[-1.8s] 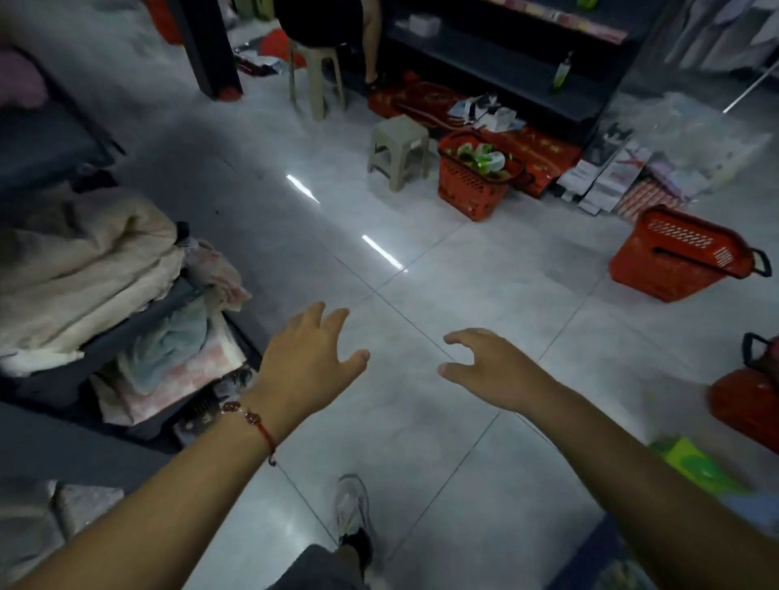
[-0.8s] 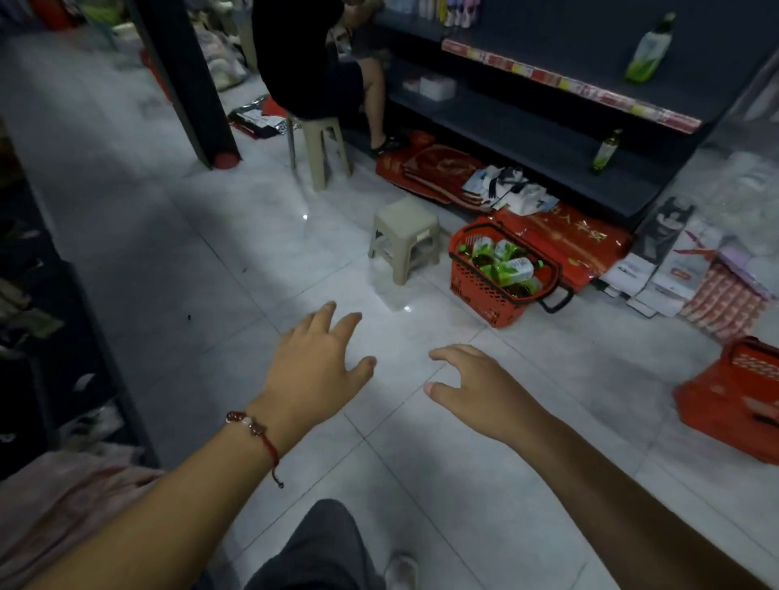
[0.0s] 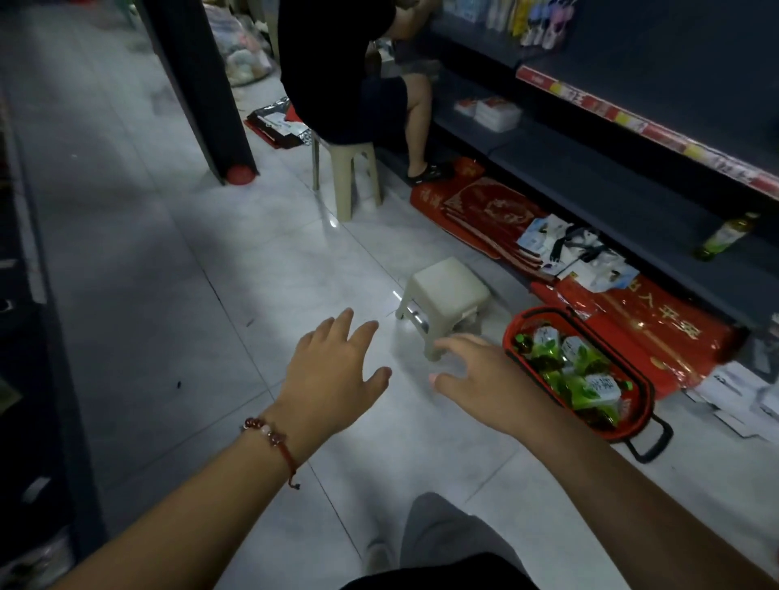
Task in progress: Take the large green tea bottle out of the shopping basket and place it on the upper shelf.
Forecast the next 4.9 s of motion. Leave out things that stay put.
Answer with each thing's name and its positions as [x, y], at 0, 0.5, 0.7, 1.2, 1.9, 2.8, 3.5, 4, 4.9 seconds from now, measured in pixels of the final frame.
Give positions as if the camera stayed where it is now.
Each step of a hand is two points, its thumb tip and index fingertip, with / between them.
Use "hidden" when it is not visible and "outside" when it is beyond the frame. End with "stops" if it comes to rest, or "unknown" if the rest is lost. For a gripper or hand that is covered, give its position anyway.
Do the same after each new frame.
left hand: [391, 363]/[375, 312] [346, 187]/[334, 166] [335, 143]/[324, 128] [337, 89]/[339, 80] [456, 67]/[473, 60] [540, 95]/[567, 101] [585, 217]/[609, 228] [581, 325]/[601, 336] [577, 338]/[588, 347]
right hand: [429, 372]/[431, 339] [382, 204]/[384, 194] [369, 163]/[371, 156] [371, 101]/[379, 99] [460, 95]/[473, 101] [529, 111]/[548, 125] [566, 241]/[588, 259] [572, 336]/[592, 355] [576, 365]/[597, 397]

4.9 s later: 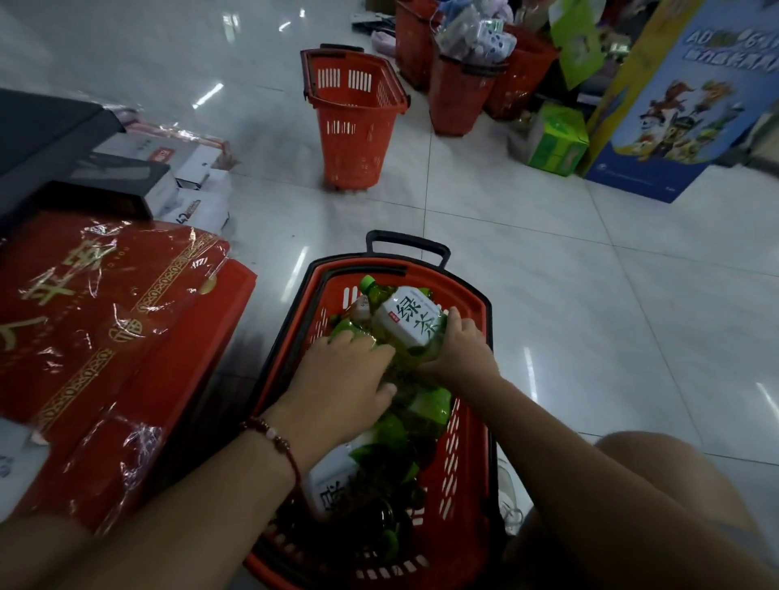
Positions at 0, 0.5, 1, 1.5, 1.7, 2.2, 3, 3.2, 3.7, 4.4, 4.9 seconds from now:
large green tea bottle: [411, 320] [414, 325] [335, 330] outside hidden hidden hidden hidden hidden hidden hidden
left hand: [402, 377]/[395, 348] [405, 318]/[383, 284] [346, 302]/[302, 273] unknown
right hand: [405, 365]/[452, 305] [409, 354]/[416, 349] [351, 337]/[364, 307] unknown

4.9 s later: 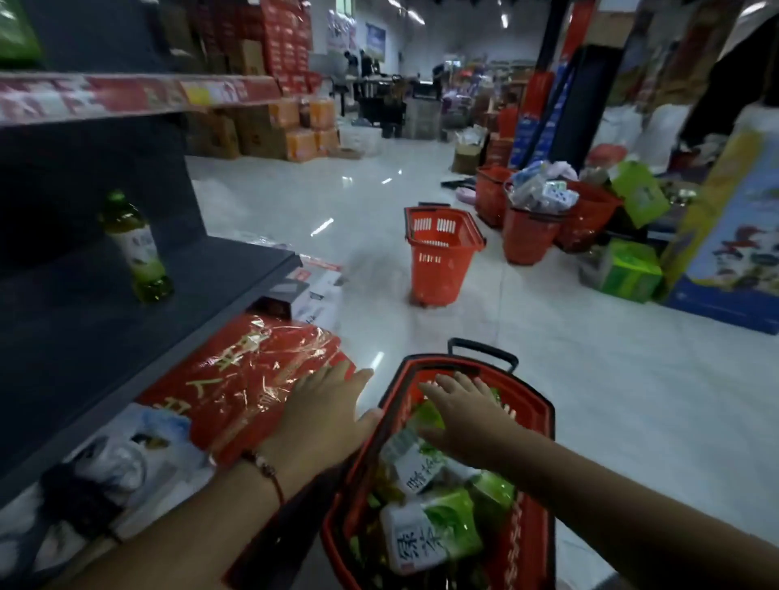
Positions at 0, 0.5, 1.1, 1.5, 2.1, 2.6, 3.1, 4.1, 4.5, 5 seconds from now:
large green tea bottle: [428, 530] [428, 530] [423, 534] [425, 528] [421, 502] [339, 447] [179, 293] outside outside outside
left hand: [384, 402]/[377, 358] [415, 478]/[407, 437] [417, 475]/[411, 434] [379, 488]/[374, 444] [403, 475]/[389, 460] [338, 436]/[307, 404] [119, 284]/[55, 218] outside outside outside
right hand: [415, 422]/[417, 374] [441, 528]/[435, 478] [444, 539]/[427, 481] [435, 553]/[435, 492] [434, 515]/[430, 497] [356, 490]/[362, 457] [93, 421]/[144, 290] outside outside outside

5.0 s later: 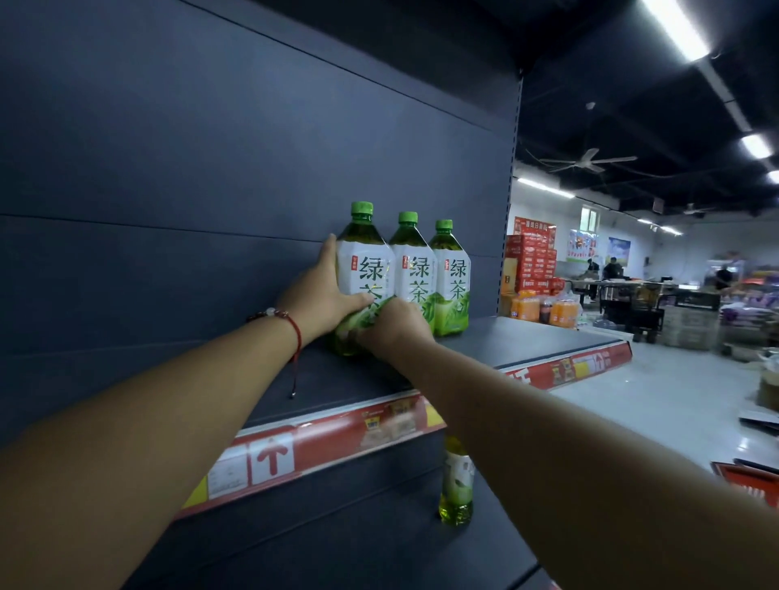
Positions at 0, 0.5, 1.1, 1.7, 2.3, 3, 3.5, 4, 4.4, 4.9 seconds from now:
large green tea bottle: outside outside outside outside outside outside outside outside outside [404, 322]
left hand: [374, 296]/[329, 228] [425, 347]/[399, 317] outside outside outside outside outside outside outside [438, 348]/[379, 266]
right hand: [345, 332]/[382, 317] [453, 385]/[464, 347] outside outside outside outside outside outside outside [389, 432]/[394, 343]

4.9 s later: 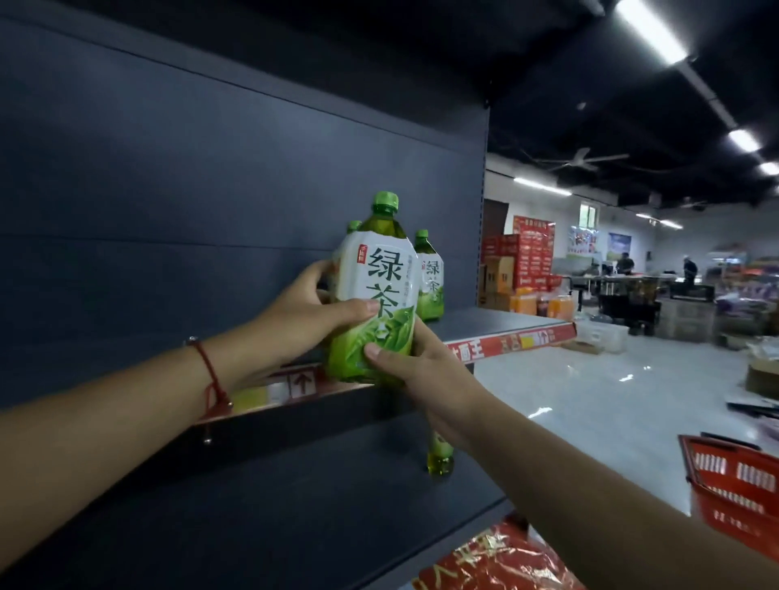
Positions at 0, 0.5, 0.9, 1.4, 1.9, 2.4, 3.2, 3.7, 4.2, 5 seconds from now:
large green tea bottle: [375, 298] [316, 289] [307, 285] stops
left hand: [386, 306]/[360, 267] [323, 299]/[292, 260] [311, 295]/[292, 264] [308, 293]/[295, 265] [326, 329]/[316, 313] outside/[523, 554] outside outside outside outside/[608, 555]
right hand: [366, 352]/[370, 310] [318, 326]/[337, 300] [308, 320]/[327, 310] [307, 316]/[332, 302] [332, 336]/[347, 331] outside/[585, 577] outside outside outside outside

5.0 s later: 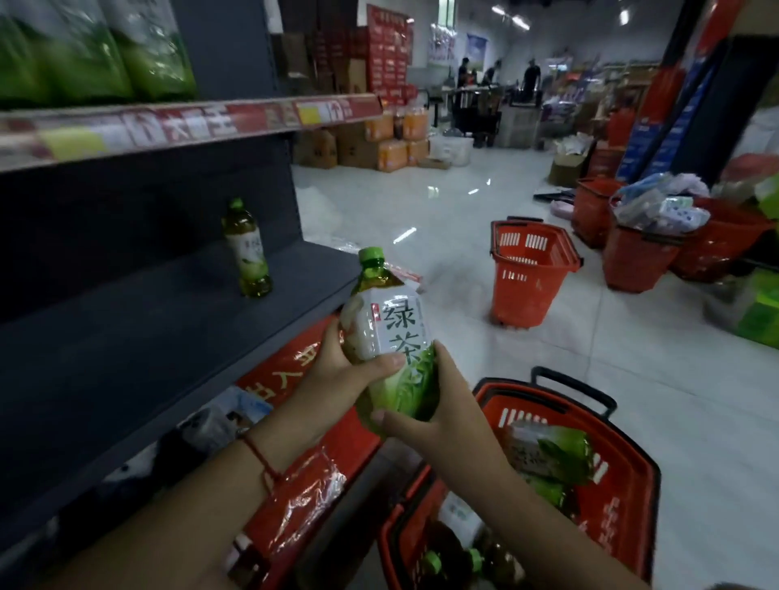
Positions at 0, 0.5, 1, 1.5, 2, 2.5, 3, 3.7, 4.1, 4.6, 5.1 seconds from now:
large green tea bottle: [389, 347] [219, 39] outside outside outside outside hidden hidden hidden hidden hidden
large green tea bottle: [548, 451] [548, 451] [548, 451] [548, 451] [548, 451] [548, 451] [548, 451] [538, 432] [534, 435] [533, 443] [517, 447]
left hand: [404, 361]/[371, 317] [268, 92]/[245, 61] outside [189, 22]/outside [185, 25]/outside [294, 168]/[282, 125] [494, 415]/[483, 375] [519, 418]/[513, 406] [518, 419]/[514, 409] [523, 425]/[517, 410] [499, 425]/[492, 408]
right hand: [372, 421]/[398, 347] [234, 175]/[268, 96] [148, 55]/outside [168, 70]/[207, 39] [169, 67]/[209, 50] [306, 191]/[308, 136] [500, 446]/[508, 403] [544, 455]/[568, 416] [542, 451]/[573, 423] [525, 452]/[566, 434] [515, 430]/[520, 454]

